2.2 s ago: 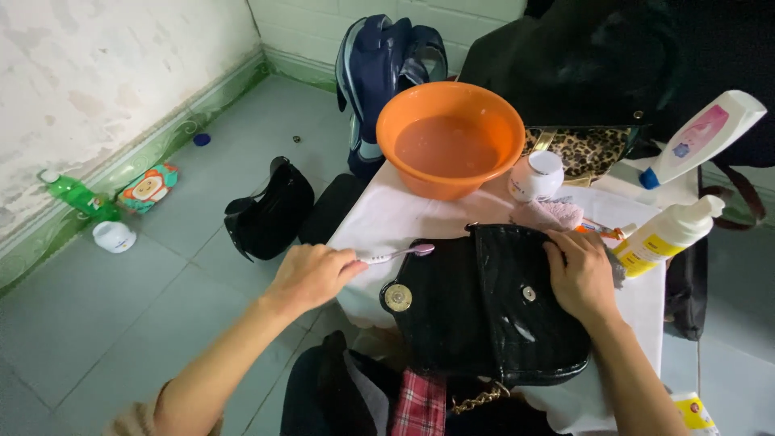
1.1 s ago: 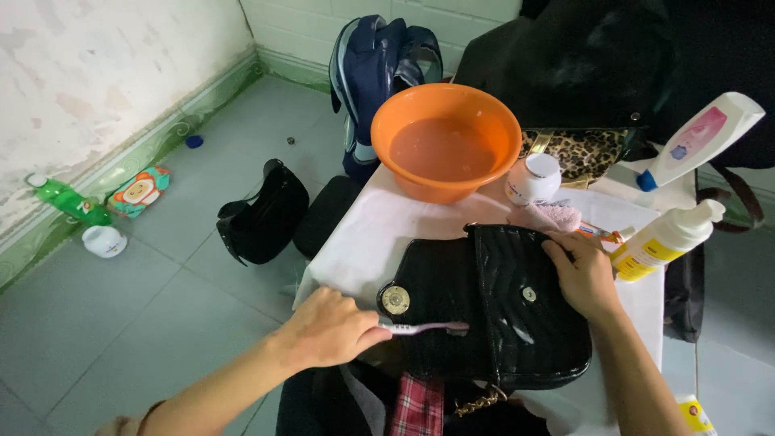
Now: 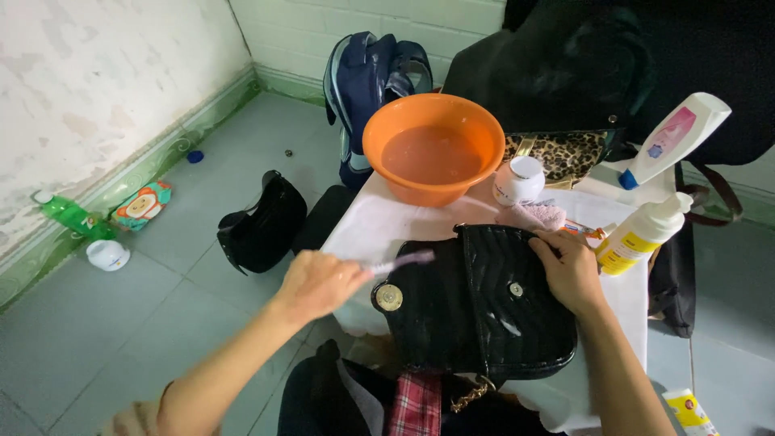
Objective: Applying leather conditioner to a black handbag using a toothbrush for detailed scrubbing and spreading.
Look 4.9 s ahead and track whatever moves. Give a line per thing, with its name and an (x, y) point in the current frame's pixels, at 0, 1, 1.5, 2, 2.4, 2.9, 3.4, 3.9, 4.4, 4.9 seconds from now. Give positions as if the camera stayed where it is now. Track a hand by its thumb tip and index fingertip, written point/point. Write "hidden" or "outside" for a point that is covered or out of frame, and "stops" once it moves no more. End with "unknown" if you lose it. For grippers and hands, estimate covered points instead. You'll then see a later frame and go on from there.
pink and white toothbrush: (387, 266) (405, 373) (409, 341) (413, 314) (456, 333) (442, 286) (459, 341) (442, 283) (462, 340) (423, 284)
left hand: (368, 276)/(343, 280) (389, 360)/(401, 328) (389, 396)/(388, 350) (392, 362)/(399, 315) (412, 338)/(432, 335) (410, 294)/(419, 290) (419, 336)/(421, 342) (402, 288)/(400, 288) (425, 335)/(430, 338) (386, 284)/(382, 297)
right hand: (530, 241)/(532, 233) (534, 253)/(534, 241) (538, 251)/(536, 237) (535, 251)/(536, 237) (536, 251)/(538, 238) (537, 250)/(539, 241) (539, 256)/(540, 242) (536, 255)/(537, 243) (540, 248)/(539, 238) (535, 254)/(537, 241)

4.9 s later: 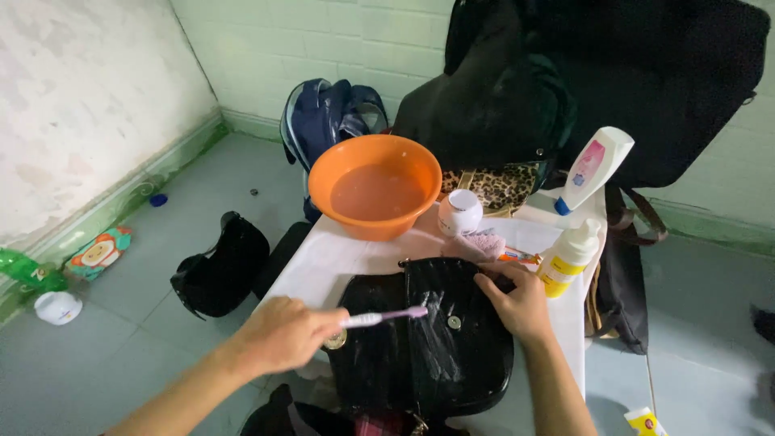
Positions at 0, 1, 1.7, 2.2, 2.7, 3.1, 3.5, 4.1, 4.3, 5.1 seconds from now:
pink and white toothbrush: (372, 319) (382, 340) (389, 286) (374, 296) (374, 278) (386, 274) (407, 272) (401, 312) (399, 277) (430, 355)
left hand: (335, 322)/(332, 335) (343, 341)/(351, 346) (360, 296)/(372, 290) (338, 304)/(351, 304) (340, 286)/(350, 280) (356, 276)/(367, 273) (380, 273)/(380, 276) (370, 307)/(367, 317) (371, 287)/(374, 286) (395, 353)/(385, 360)

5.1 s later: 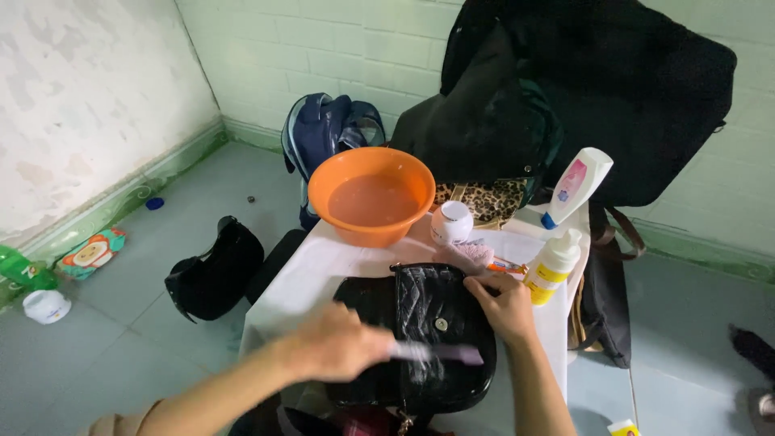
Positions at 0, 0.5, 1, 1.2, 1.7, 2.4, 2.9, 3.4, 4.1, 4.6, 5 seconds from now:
pink and white toothbrush: (419, 351) (380, 347) (364, 365) (367, 364) (383, 349) (416, 355) (406, 327) (424, 342) (407, 356) (363, 326) (352, 376)
left hand: (386, 348)/(376, 355) (344, 365)/(343, 368) (328, 388)/(317, 393) (331, 383)/(328, 379) (354, 366)/(339, 379) (385, 368)/(372, 375) (370, 324)/(356, 332) (395, 349)/(372, 351) (371, 361)/(358, 368) (327, 331)/(318, 341) (306, 384)/(310, 392)
right hand: (470, 285)/(473, 279) (472, 286)/(474, 281) (472, 286)/(475, 280) (471, 285)/(473, 279) (469, 285)/(472, 279) (468, 286)/(473, 280) (462, 284)/(467, 279) (472, 278)/(474, 283) (473, 283)/(478, 294) stops

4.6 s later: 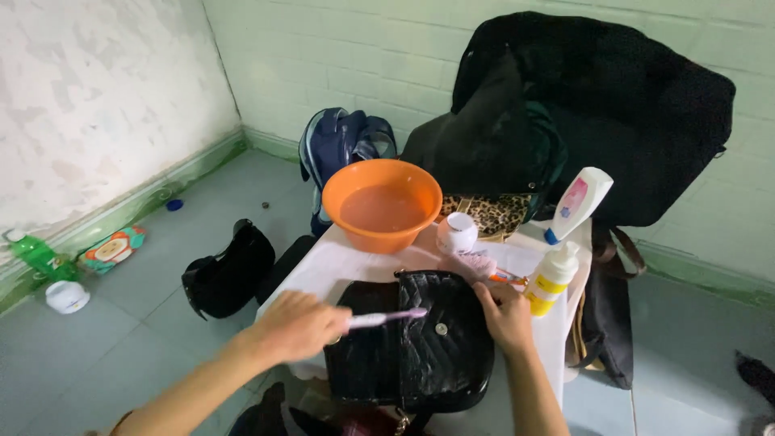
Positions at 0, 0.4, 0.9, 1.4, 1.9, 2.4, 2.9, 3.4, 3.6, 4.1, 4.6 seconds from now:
pink and white toothbrush: (374, 320) (362, 366) (394, 302) (395, 302) (341, 326) (401, 215) (425, 203) (432, 202) (426, 201) (378, 292) (396, 298)
left hand: (341, 322)/(332, 331) (319, 370)/(322, 378) (365, 307)/(366, 315) (370, 310)/(355, 312) (302, 348)/(313, 343) (380, 219)/(388, 205) (427, 207)/(417, 201) (431, 202)/(423, 198) (420, 204)/(414, 197) (352, 304)/(346, 308) (372, 304)/(361, 313)

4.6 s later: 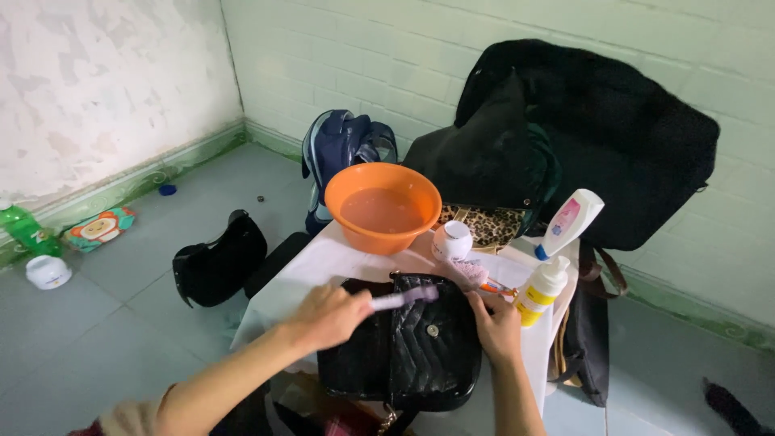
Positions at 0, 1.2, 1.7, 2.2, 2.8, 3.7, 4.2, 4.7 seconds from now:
pink and white toothbrush: (392, 300) (332, 313) (330, 339) (413, 336) (412, 331) (373, 376) (390, 372) (404, 368)
white bottle with pink label and blue cap: (569, 223) (569, 223) (569, 223) (569, 223) (569, 223) (569, 223) (566, 221) (588, 230)
left hand: (368, 305)/(356, 312) (299, 318)/(316, 306) (294, 343)/(292, 365) (391, 343)/(374, 339) (374, 323)/(366, 317) (331, 376)/(330, 372) unknown
right hand: (473, 297)/(474, 298) (459, 300)/(467, 295) (464, 302)/(468, 296) (474, 300)/(471, 295) (469, 298)/(466, 296) (585, 307)/(588, 294) (553, 230)/(578, 225) (576, 238)/(595, 228)

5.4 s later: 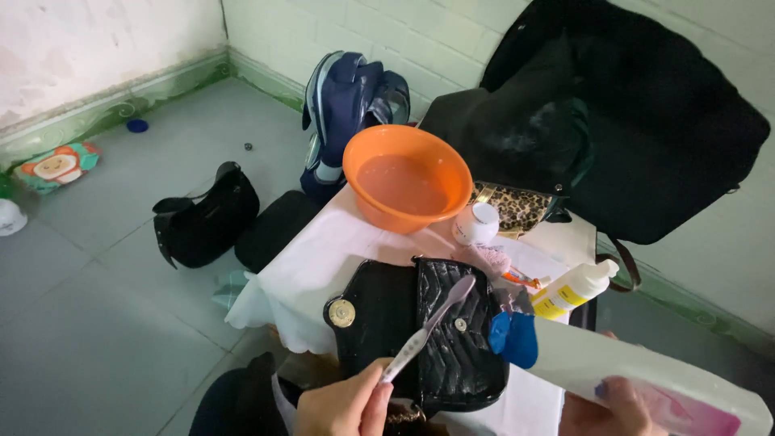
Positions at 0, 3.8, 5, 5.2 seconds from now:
pink and white toothbrush: (415, 343) (442, 293) (441, 289) (433, 310)
white bottle with pink label and blue cap: (630, 378) (612, 426) (572, 218) (572, 218)
left hand: (386, 387)/(392, 365) (416, 289)/(427, 287) (412, 285)/(422, 287) (404, 292)/(412, 299)
right hand: (615, 377)/(630, 353) (566, 422)/(600, 401) (540, 242)/(557, 236) (538, 245)/(553, 238)

